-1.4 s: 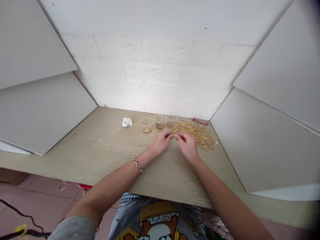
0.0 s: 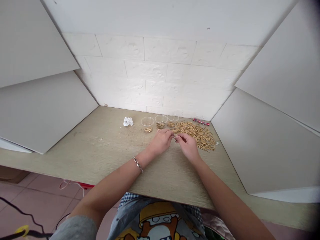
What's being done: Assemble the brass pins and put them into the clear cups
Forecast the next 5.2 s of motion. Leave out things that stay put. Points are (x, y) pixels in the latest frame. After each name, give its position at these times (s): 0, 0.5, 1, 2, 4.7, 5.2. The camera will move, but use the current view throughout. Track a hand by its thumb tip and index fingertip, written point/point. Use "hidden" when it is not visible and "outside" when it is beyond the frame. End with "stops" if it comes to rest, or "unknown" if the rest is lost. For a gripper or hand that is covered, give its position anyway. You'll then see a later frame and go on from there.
brass pin: (175, 136) (175, 136) (175, 136) (175, 136) (179, 144) (179, 145)
left hand: (173, 136)/(174, 138) (172, 136)/(174, 139) (174, 135)/(175, 139) (173, 136)/(174, 138) (180, 145)/(180, 146) (180, 145)/(179, 146)
right hand: (176, 136)/(175, 137) (176, 136)/(175, 137) (177, 135)/(175, 136) (177, 136)/(174, 137) (160, 119)/(159, 118) unknown

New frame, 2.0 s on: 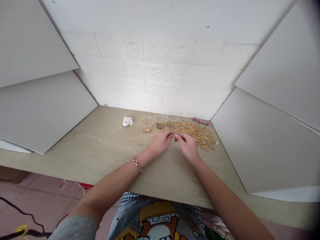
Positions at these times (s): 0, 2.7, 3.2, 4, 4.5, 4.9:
brass pin: (174, 135) (179, 144) (179, 145) (176, 141) (170, 132) (172, 132)
left hand: (172, 135)/(174, 138) (179, 145)/(179, 146) (179, 145)/(179, 146) (176, 140)/(176, 142) (171, 129)/(171, 132) (173, 131)/(172, 133)
right hand: (176, 136)/(174, 137) (160, 119)/(159, 118) unknown

